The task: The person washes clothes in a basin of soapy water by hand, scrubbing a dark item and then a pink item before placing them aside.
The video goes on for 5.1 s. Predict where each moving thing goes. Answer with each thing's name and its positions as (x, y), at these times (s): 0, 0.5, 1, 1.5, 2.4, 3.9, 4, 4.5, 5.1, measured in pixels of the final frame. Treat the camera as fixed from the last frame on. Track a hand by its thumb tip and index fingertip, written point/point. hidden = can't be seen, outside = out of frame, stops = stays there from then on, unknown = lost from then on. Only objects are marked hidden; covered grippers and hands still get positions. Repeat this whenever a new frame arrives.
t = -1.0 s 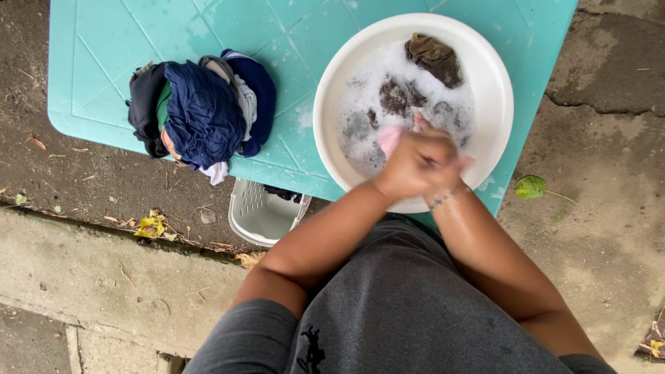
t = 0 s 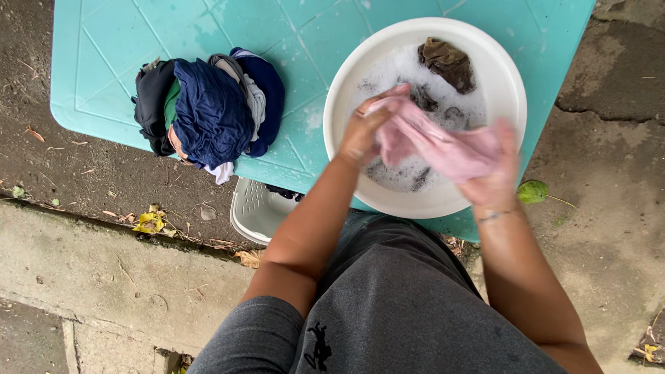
pink garment: (439, 142) (421, 149) (424, 155) (381, 149) (401, 143) (400, 158) (394, 153) (431, 118) (408, 135)
left hand: (398, 112)/(407, 99) (471, 156)/(457, 151) (446, 118)/(435, 122) (397, 163)/(399, 153) (455, 132)/(444, 134) (399, 85)/(390, 100) (395, 83)/(387, 105) (362, 88)/(351, 106) (463, 126)/(461, 132)
right hand: (504, 126)/(491, 162) (425, 111)/(407, 130) (429, 118)/(404, 136) (403, 177)/(405, 168) (443, 122)/(412, 121) (398, 139)/(382, 128) (402, 157)/(398, 134) (505, 81)/(477, 105) (446, 121)/(409, 119)

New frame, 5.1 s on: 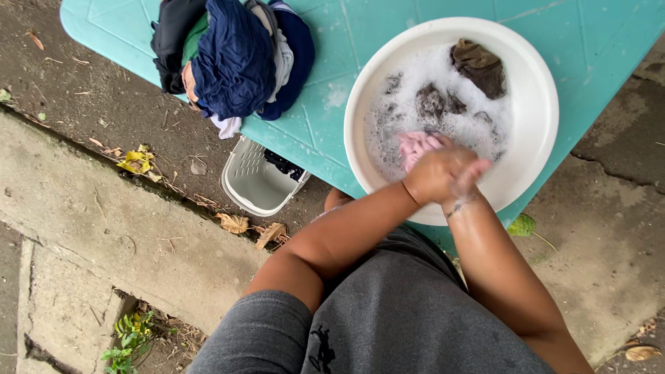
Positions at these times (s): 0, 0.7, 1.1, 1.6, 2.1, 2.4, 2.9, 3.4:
pink garment: (424, 152) (454, 151) (460, 161) (449, 168) (437, 156) (431, 162) (414, 170) (411, 154)
left hand: (480, 157)/(475, 162) (463, 162)/(475, 137) (483, 160)/(466, 156) (465, 162)/(463, 158) (441, 145)/(456, 143) (492, 188)/(466, 191) (408, 115)/(405, 113) (408, 183)/(401, 183)
right hand: (467, 148)/(429, 136) (500, 132)/(482, 165) (470, 131)/(434, 130) (458, 135)/(440, 136) (468, 166)/(460, 168) (447, 149)/(419, 150) (433, 156)/(412, 157) (393, 183)/(404, 163)

